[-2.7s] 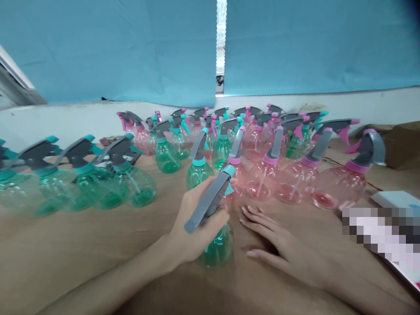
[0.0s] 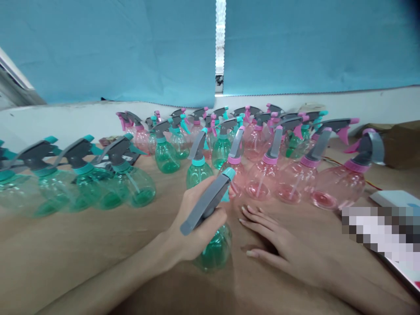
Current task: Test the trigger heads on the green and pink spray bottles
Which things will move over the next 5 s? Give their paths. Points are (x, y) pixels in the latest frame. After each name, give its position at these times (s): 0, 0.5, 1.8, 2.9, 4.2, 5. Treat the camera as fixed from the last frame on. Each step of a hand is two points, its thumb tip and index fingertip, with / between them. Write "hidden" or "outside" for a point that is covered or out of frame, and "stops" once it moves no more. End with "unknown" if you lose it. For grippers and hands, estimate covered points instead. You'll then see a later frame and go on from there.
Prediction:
green spray bottle with gray trigger head: (213, 232) (214, 230) (214, 230) (216, 230) (155, 213) (163, 183)
left hand: (224, 208)/(223, 210) (222, 208)/(220, 207) (223, 208)/(218, 207) (228, 206)/(231, 202) (129, 234)/(124, 198) (143, 230)/(149, 212)

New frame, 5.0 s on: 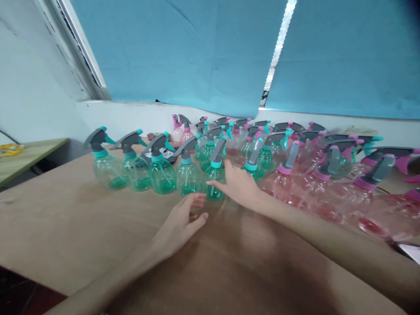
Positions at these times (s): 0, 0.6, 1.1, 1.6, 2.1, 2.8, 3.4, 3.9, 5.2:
green spray bottle with gray trigger head: (251, 171) (251, 171) (247, 178) (250, 199) (277, 234) (282, 216) (281, 213) (281, 214) (277, 214)
left hand: (206, 211)/(206, 199) (216, 202)/(217, 196) (237, 206)/(239, 206) (251, 188)/(242, 172) (297, 217)/(292, 191) (291, 199)/(290, 197) (285, 197)/(289, 188) (288, 198)/(288, 195) (286, 199)/(287, 193)
right hand: (210, 180)/(221, 167) (260, 183)/(261, 179) (242, 180)/(258, 162) (244, 204)/(255, 187) (270, 264)/(273, 221) (305, 276)/(283, 236) (307, 271)/(284, 236) (305, 266)/(284, 237) (306, 267)/(286, 237)

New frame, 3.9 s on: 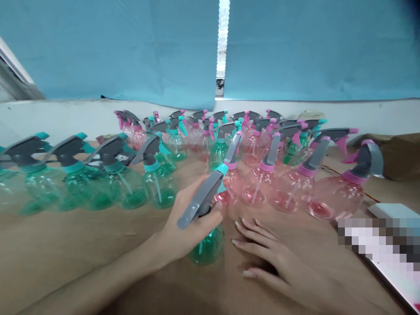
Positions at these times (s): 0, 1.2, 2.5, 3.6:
left hand: (217, 207)/(217, 203) (219, 207)/(219, 200) (212, 211)/(218, 201) (216, 209)/(224, 195)

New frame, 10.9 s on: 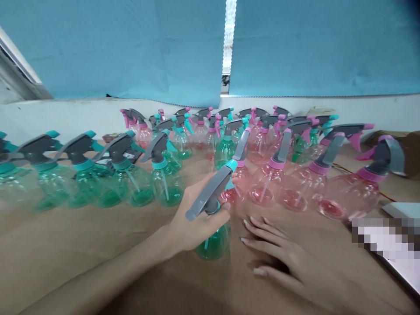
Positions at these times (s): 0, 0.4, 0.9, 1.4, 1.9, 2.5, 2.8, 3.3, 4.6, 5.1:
green spray bottle with gray trigger head: (213, 224) (212, 225) (214, 227) (213, 227) (190, 236) (197, 188) (196, 181) (198, 175) stops
pink spray bottle with gray trigger head: (239, 178) (239, 178) (239, 178) (239, 178) (239, 178) (239, 178) (239, 178) (239, 178) (245, 218) (240, 235)
left hand: (225, 205)/(228, 202) (224, 208)/(225, 201) (226, 204)/(226, 205) (225, 204)/(231, 184) (216, 215)/(209, 173) (151, 236)/(156, 222) (163, 231)/(170, 221) (183, 221)/(190, 216) (262, 210)/(245, 176) (263, 208)/(260, 193)
right hand: (261, 274)/(243, 242) (261, 275)/(243, 242) (258, 272)/(242, 242) (246, 266)/(238, 230) (183, 262)/(200, 212) (191, 198)/(205, 180) (190, 191)/(205, 172) (203, 192)/(211, 178) (229, 240)/(248, 202) (238, 285)/(245, 216)

